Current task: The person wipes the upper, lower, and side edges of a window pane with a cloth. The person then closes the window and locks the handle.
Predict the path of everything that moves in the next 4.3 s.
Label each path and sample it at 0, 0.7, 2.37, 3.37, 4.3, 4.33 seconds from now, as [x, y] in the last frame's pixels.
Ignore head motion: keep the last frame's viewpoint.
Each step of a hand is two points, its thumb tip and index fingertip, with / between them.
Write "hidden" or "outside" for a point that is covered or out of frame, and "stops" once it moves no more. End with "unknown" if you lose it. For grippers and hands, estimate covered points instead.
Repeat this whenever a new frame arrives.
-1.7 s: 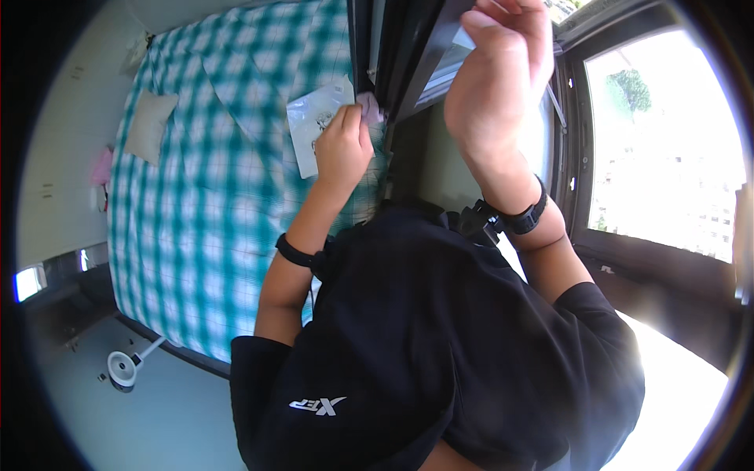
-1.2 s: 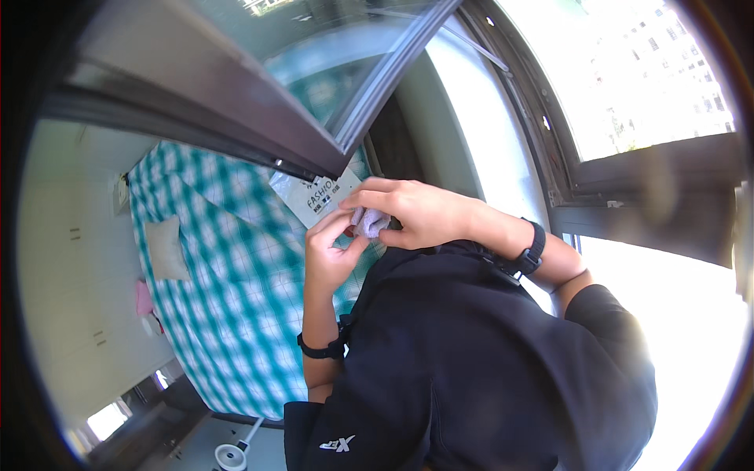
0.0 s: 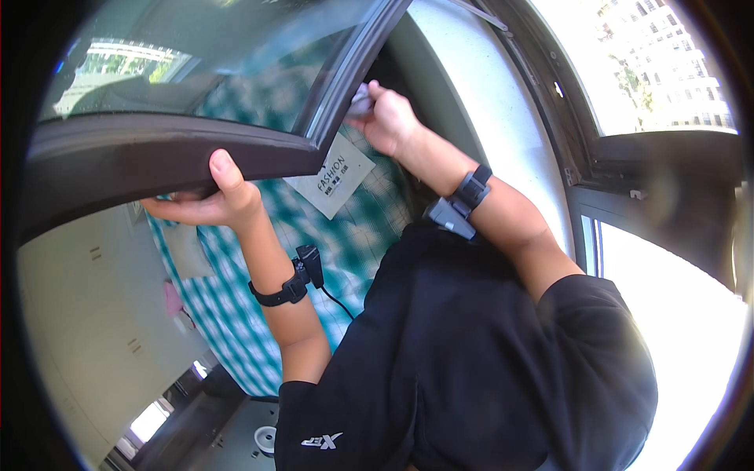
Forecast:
small lilac cloth: [359, 101] [382, 170] [509, 346] [629, 281] [687, 327] [690, 326]
dark-framed window sash with handle: [218, 77] [224, 101] [421, 65] [630, 49] hidden hidden
left hand: [211, 146]/[138, 168] [133, 235]/[146, 135] [409, 226]/[409, 127] [608, 218]/[635, 144] [663, 239]/[688, 202] [665, 243]/[688, 211]
right hand: [373, 77]/[349, 82] [404, 119]/[363, 148] [505, 321]/[507, 334] [639, 293]/[648, 274] [681, 332]/[691, 338] [683, 329]/[692, 341]

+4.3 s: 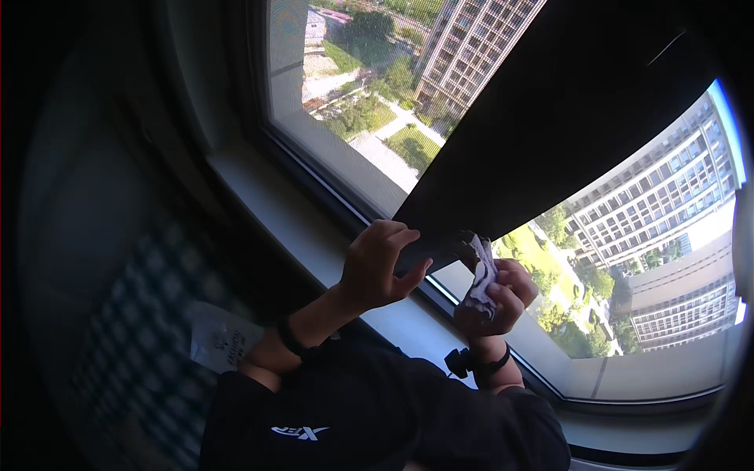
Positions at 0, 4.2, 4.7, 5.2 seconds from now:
small lilac cloth: [481, 278] [634, 66] [606, 28] outside
left hand: [427, 253]/[415, 224] [268, 214]/[265, 205] [226, 336]/[223, 334] [233, 127]/[236, 124]
right hand: [473, 286]/[497, 282] [634, 69]/[631, 41] unknown

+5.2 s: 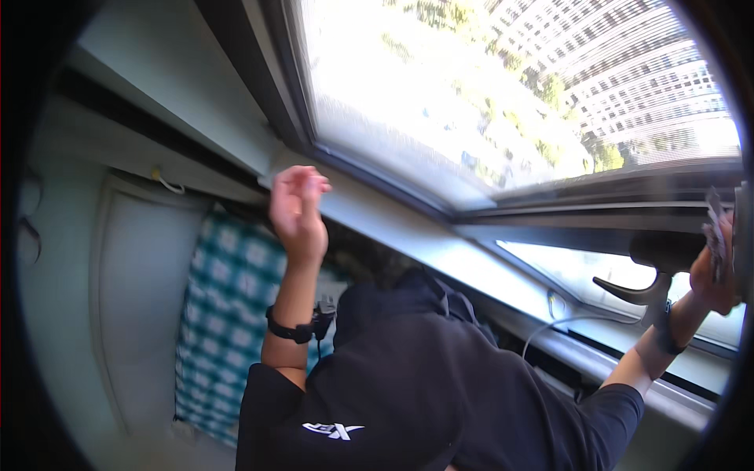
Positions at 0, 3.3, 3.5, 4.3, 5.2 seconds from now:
small lilac cloth: [716, 235] hidden hidden outside hidden

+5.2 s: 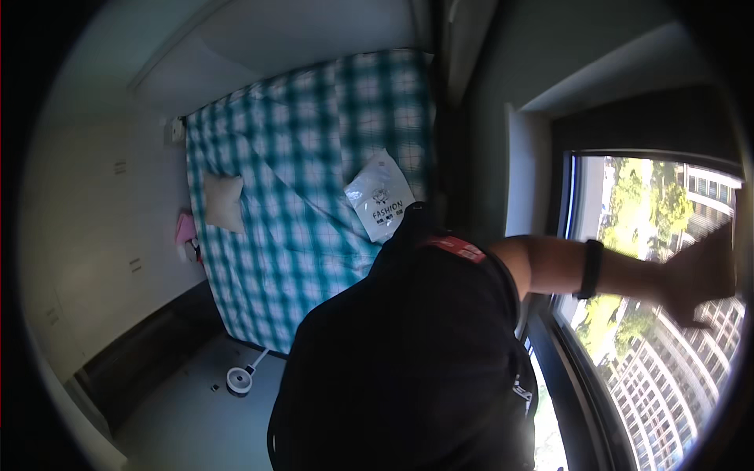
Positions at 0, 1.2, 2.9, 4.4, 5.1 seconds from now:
small lilac cloth: hidden [588, 352] [544, 156] [522, 297] [577, 386]
left hand: [701, 332]/[733, 288] [546, 389]/[584, 403] [542, 153]/[549, 152] [530, 286]/[532, 286] [582, 377]/[592, 380]
right hand: outside outside outside [520, 287]/[515, 282] [574, 383]/[573, 372]

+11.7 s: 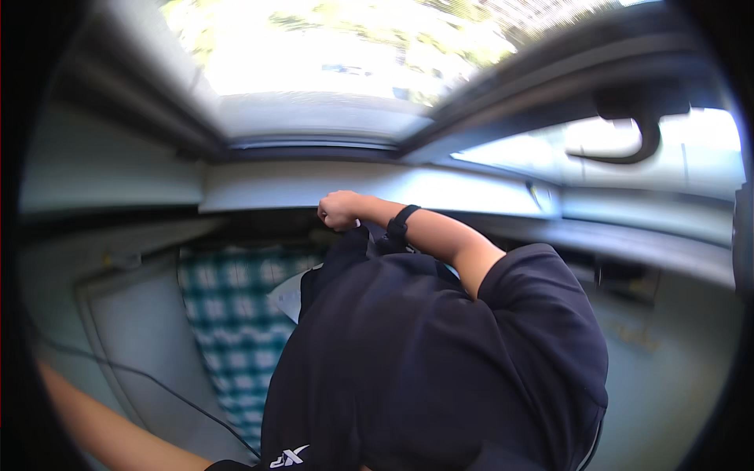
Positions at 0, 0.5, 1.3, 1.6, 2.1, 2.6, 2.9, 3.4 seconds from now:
small lilac cloth: hidden [479, 171] [477, 158] [477, 152] hidden hidden hidden hidden
dark-framed window sash with handle: [353, 59] [353, 59] [353, 59] outside outside [353, 33] [299, 125] [285, 205]
right hand: [333, 214]/[330, 218] [482, 152]/[476, 154] [488, 142]/[494, 136] [491, 151]/[487, 136] [488, 146]/[482, 119] [454, 128]/[460, 128] [446, 151]/[449, 152] [436, 116]/[442, 112]

